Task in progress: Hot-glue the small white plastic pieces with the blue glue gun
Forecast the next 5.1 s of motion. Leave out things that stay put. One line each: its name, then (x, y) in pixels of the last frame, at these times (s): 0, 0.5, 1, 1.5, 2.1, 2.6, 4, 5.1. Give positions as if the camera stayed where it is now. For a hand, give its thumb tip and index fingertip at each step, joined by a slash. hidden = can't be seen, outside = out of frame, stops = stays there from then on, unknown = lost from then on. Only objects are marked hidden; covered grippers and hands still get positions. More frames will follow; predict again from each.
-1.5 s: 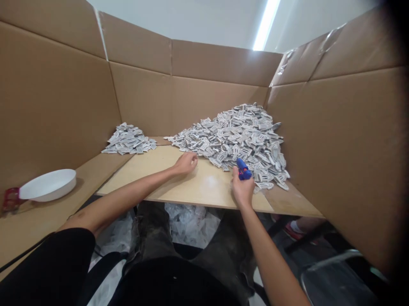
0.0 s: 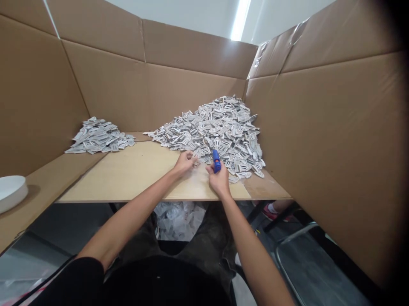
blue glue gun: (217, 160) (221, 160) (223, 159) (217, 160) (216, 159) (211, 162) (208, 162) (218, 160)
small white slotted plastic piece: (193, 158) (198, 159) (199, 159) (203, 164) (200, 159) (197, 159) (197, 157) (193, 158)
left hand: (200, 158)/(195, 157) (207, 162)/(202, 160) (205, 165)/(201, 159) (209, 173)/(209, 165) (206, 160)/(202, 161) (200, 158)/(199, 156) (201, 161)/(201, 153) (198, 157)/(194, 157)
right hand: (207, 166)/(211, 166) (212, 165)/(215, 166) (214, 163)/(216, 165) (208, 164)/(211, 165) (207, 162)/(211, 166) (203, 162)/(204, 167) (201, 163)/(201, 164) (211, 158)/(211, 166)

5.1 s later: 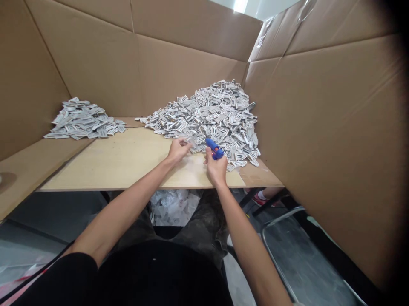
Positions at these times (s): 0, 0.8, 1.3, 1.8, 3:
blue glue gun: (214, 148) (207, 149) (208, 150) (206, 150) (212, 149)
right hand: (207, 146)/(207, 155) (201, 148)/(203, 159) (200, 149)/(204, 160) (199, 149)/(202, 160) (205, 147)/(205, 157)

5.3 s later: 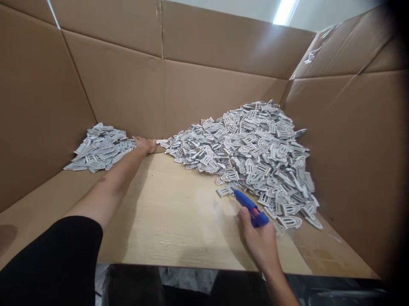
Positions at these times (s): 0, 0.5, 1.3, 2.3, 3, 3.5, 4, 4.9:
blue glue gun: (251, 208) (265, 206) (241, 200) (260, 203) (250, 205) (245, 207) (244, 207) (242, 210)
small white slotted plastic piece: hidden hidden (211, 195) (230, 202) (218, 196) (221, 198) (221, 198) (219, 193)
left hand: (157, 140)/(151, 141) (218, 177)/(218, 180) (206, 199)/(208, 194) (242, 210)/(233, 198) (226, 201)/(217, 194) (226, 202)/(219, 196) (227, 202)/(215, 196) (222, 197)/(213, 196)
right hand: (239, 206)/(238, 216) (250, 208)/(254, 207) (236, 211)/(238, 204) (242, 206)/(246, 205) (241, 207)/(240, 208) (237, 209)/(237, 217) (233, 210)/(238, 219) (233, 214)/(236, 216)

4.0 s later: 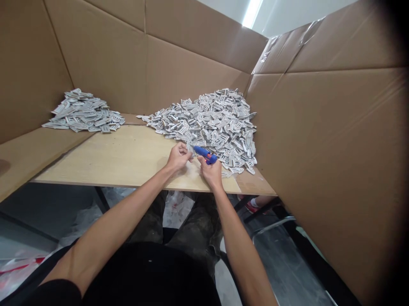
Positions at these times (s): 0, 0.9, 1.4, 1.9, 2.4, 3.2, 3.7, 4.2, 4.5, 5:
small white slotted plastic piece: (190, 150) (189, 147) (190, 148) (189, 152) (190, 152) (190, 153) (189, 152) (175, 146) (143, 121) hidden
left hand: (195, 153)/(186, 149) (191, 150)/(185, 149) (192, 149)/(186, 148) (192, 147)/(188, 150) (193, 147)/(190, 151) (193, 147)/(189, 151) (191, 148)/(188, 152) (174, 146)/(175, 149) (143, 125)/(142, 123) (157, 132)/(156, 125)

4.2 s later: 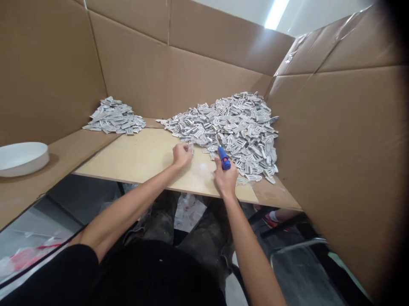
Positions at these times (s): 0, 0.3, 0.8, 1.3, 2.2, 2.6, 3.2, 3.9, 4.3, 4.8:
blue glue gun: (223, 157) (223, 158) (223, 158) (234, 159) (210, 161) (222, 158) (232, 156) (228, 156) (223, 156) (221, 157)
small white slotted plastic piece: (190, 149) (162, 125) hidden hidden hidden hidden hidden hidden hidden hidden
small white slotted plastic piece: hidden hidden hidden hidden (192, 154) (199, 149) (213, 156) (213, 160) (211, 162) (211, 163)
left hand: (190, 149)/(190, 152) (162, 128)/(161, 127) (174, 135)/(174, 128) (195, 146)/(196, 141) (189, 159)/(190, 148) (201, 155)/(200, 146) (223, 165)/(216, 160) (218, 174)/(216, 164) stops
right hand: (217, 156)/(217, 164) (216, 156)/(217, 166) (217, 155)/(216, 169) (225, 159)/(227, 163) (208, 172)/(209, 167) (213, 163)/(216, 163) (220, 158)/(222, 161) (218, 158)/(219, 159) (215, 163)/(219, 162) (215, 168)/(218, 163)

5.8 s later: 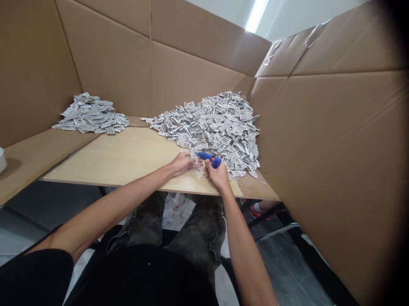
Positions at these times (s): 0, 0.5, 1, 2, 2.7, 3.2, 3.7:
small white slotted plastic piece: (194, 156) (194, 157) (194, 157) (196, 155) (197, 162) stops
right hand: (205, 157)/(204, 165) (203, 159)/(202, 165) (202, 160)/(201, 162) (204, 157)/(209, 162) (211, 158)/(212, 169) (209, 158)/(213, 170) (205, 161)/(210, 169)

